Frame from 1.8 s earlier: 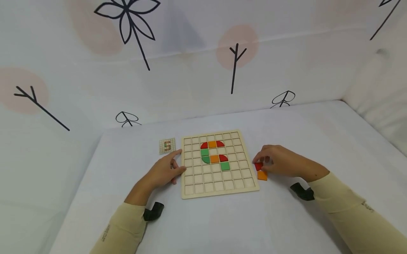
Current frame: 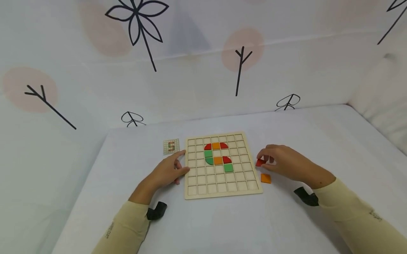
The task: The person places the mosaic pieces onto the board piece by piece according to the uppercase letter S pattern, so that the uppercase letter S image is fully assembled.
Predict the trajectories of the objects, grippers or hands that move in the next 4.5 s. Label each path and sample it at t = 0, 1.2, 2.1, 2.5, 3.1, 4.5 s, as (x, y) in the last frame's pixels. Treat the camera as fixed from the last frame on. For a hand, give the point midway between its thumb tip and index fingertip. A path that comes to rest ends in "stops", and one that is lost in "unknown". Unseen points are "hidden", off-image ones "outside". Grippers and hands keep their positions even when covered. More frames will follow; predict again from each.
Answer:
red quarter-circle tile: (260, 163) (229, 173) (229, 177) stops
right hand: (266, 167) (234, 177) (233, 179) (234, 179) (258, 177) (271, 185)

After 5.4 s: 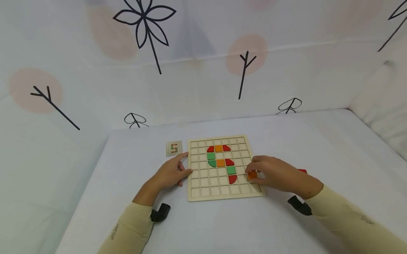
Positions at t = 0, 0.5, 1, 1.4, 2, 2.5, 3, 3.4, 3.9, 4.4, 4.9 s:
orange square tile: (252, 176) (237, 176) (229, 179) (224, 179) stops
right hand: (256, 181) (240, 183) (231, 184) (227, 185) (227, 184) (238, 178) (278, 166) (301, 173) (307, 176) (307, 177) (302, 173)

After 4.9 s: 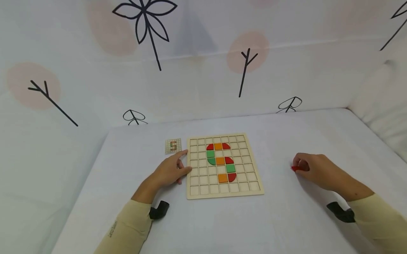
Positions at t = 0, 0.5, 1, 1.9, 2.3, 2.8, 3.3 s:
red quarter-circle tile: (296, 168) (275, 162) (243, 161) (212, 172) (213, 175) stops
right hand: (302, 172) (279, 165) (246, 163) (216, 173) (217, 175) (216, 176) (215, 178)

